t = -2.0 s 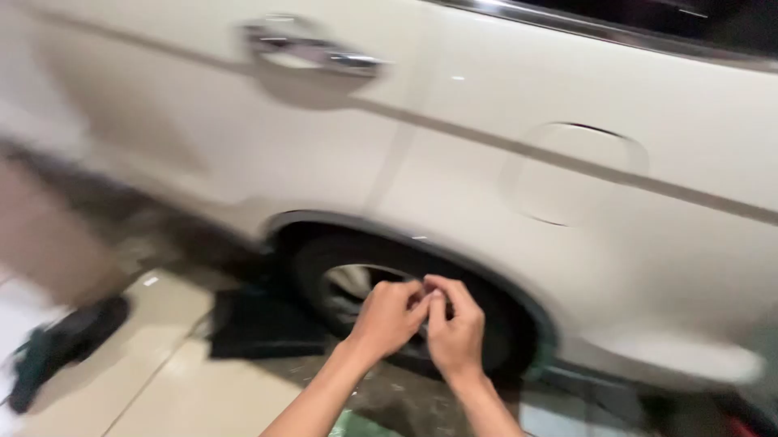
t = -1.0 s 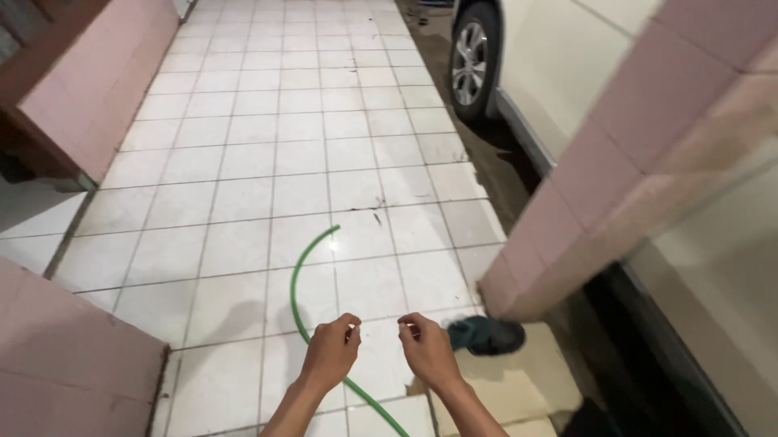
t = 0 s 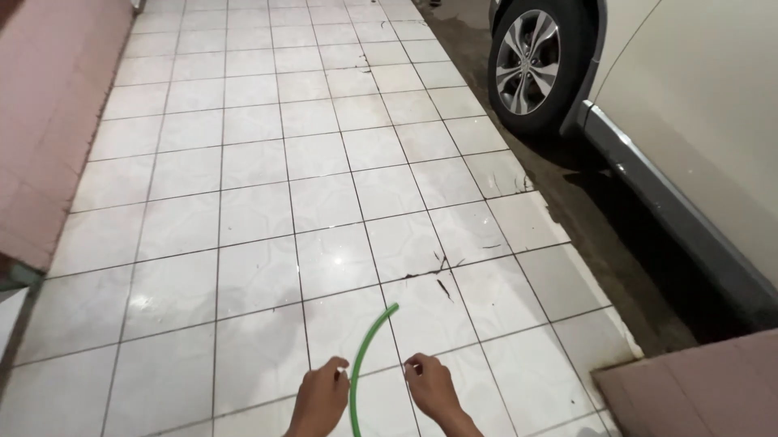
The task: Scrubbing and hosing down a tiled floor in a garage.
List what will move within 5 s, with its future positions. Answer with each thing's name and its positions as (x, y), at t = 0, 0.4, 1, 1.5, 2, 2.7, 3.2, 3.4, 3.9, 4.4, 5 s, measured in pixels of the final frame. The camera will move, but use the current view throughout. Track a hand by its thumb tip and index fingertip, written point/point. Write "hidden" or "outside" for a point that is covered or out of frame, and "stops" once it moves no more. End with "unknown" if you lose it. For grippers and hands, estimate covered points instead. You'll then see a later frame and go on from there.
green garden hose: (356, 368) (356, 368) (351, 334) (302, 306) (271, 301) (275, 291) (297, 278) (296, 275) (279, 285) (265, 287) (237, 330)
left hand: (344, 374)/(345, 368) (338, 358)/(340, 353) (297, 324)/(299, 322) (271, 290)/(276, 287) (209, 291)/(208, 291) (210, 269)/(212, 267) (233, 257)/(234, 255) (237, 255)/(238, 252) (234, 261)/(236, 259) (216, 262)/(217, 259) (174, 329)/(170, 324)
right hand: (408, 366)/(410, 364) (388, 342)/(391, 346) (336, 307)/(339, 299) (280, 258)/(284, 278) (238, 266)/(245, 280) (243, 265)/(252, 269) (270, 253)/(279, 259) (272, 249)/(281, 258) (255, 256)/(260, 266) (234, 265)/(243, 269) (196, 315)/(205, 326)

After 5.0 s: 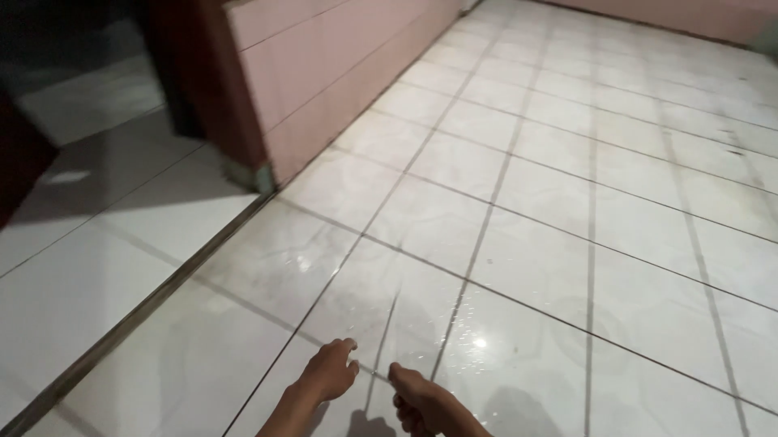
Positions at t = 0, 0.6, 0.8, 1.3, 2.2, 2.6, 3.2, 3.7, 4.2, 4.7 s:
green garden hose: outside outside outside outside outside outside outside outside (448, 426) (434, 350)
left hand: (355, 364)/(352, 349) outside/(215, 425) outside outside outside outside outside outside (289, 414)/(284, 383) (298, 303)/(300, 296)
right hand: (396, 368)/(400, 397) outside outside outside outside outside outside outside (402, 357)/(408, 384) (396, 272)/(402, 288)

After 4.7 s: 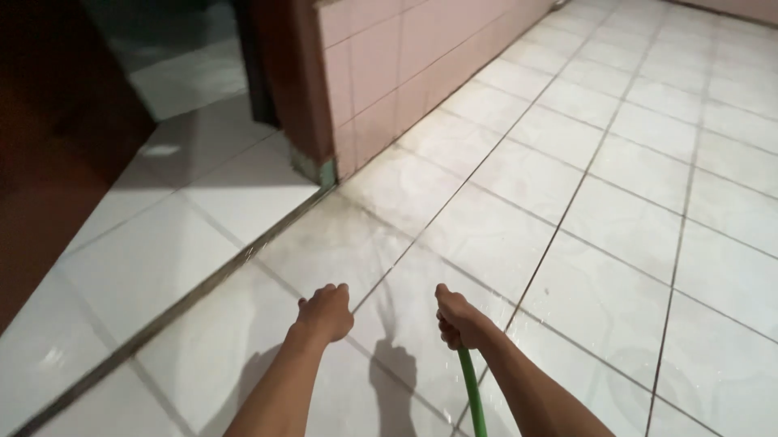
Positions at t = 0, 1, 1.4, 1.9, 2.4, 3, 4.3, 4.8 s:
green garden hose: (470, 386) (489, 258) (483, 226) (532, 211) (572, 242) (612, 286) (572, 254) (537, 220)
left hand: (339, 313)/(342, 305) (424, 188)/(425, 185) (428, 156)/(436, 153) (468, 132)/(474, 130) (541, 150)/(549, 151) (573, 196)/(579, 196) (546, 201)/(553, 199) (512, 168)/(519, 164)
right hand: (441, 295)/(445, 313) (477, 203)/(481, 220) (484, 177)/(482, 191) (529, 168)/(530, 182) (574, 205)/(575, 215) (653, 253)/(635, 261) (560, 218)/(566, 223) (524, 185)/(530, 193)

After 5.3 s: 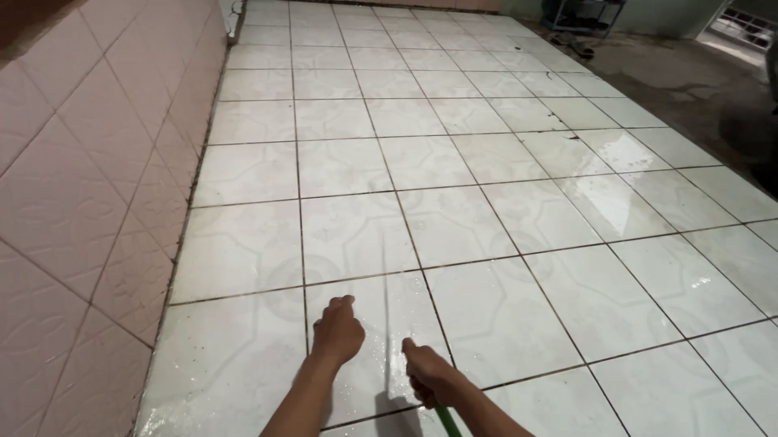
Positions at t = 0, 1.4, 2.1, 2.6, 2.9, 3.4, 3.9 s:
green garden hose: (446, 420) (542, 410) (625, 436) outside outside outside outside
left hand: (349, 323)/(348, 299) (432, 314)/(438, 292) (514, 326)/(521, 307) (570, 315)/(577, 299) (590, 333)/(599, 318) (652, 406)/(663, 394) outside
right hand: (409, 342)/(416, 370) (516, 325)/(526, 346) (611, 348)/(623, 372) (649, 355)/(660, 382) (728, 404)/(734, 430) outside outside

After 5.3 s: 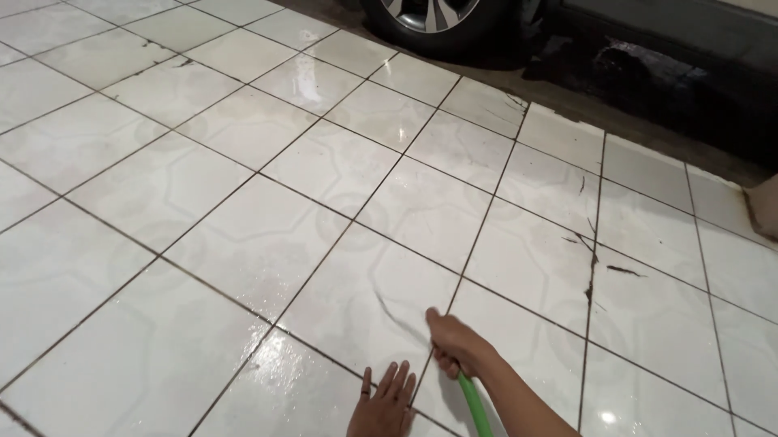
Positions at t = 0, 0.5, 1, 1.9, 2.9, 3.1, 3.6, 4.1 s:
green garden hose: (473, 401) (494, 326) (504, 285) hidden (385, 332) (342, 375) (324, 382) (292, 388)
left hand: (413, 412)/(410, 376) (447, 318)/(448, 299) (432, 214)/(428, 201) (383, 233)/(367, 214) (309, 344)/(295, 328) outside (201, 392)/(172, 369) (173, 345)/(148, 329)
right hand: (433, 311)/(437, 343) (459, 280)/(469, 307) (471, 245)/(480, 261) (424, 265)/(436, 284) (320, 286)/(337, 310) (258, 366)/(294, 376) (250, 360)/(275, 381) (222, 372)/(247, 391)

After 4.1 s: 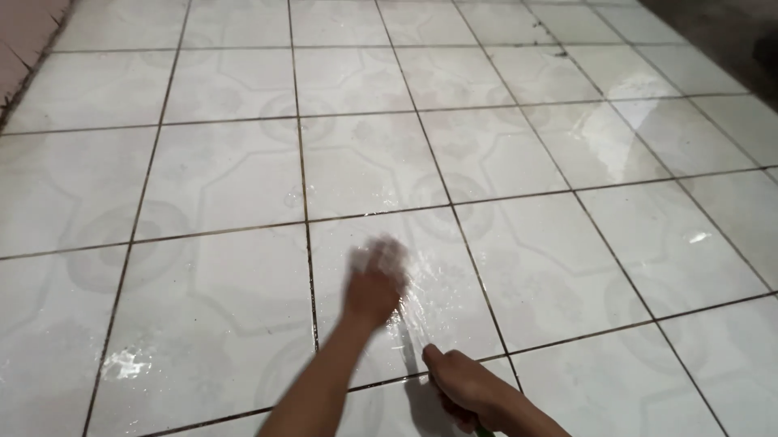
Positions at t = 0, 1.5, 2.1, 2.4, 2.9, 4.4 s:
green garden hose: (483, 431) hidden (467, 401) (463, 406) (436, 408) (453, 388)
left hand: (401, 277)/(395, 248) (358, 237)/(342, 237) (318, 237)/(306, 237) (315, 233)/(304, 234) (289, 222)/(280, 209) (272, 216)/(258, 198)
right hand: (432, 345)/(443, 387) (446, 284)/(455, 319) (403, 300)/(427, 337) (393, 302)/(416, 342) (362, 294)/(380, 339) (386, 218)/(388, 274)

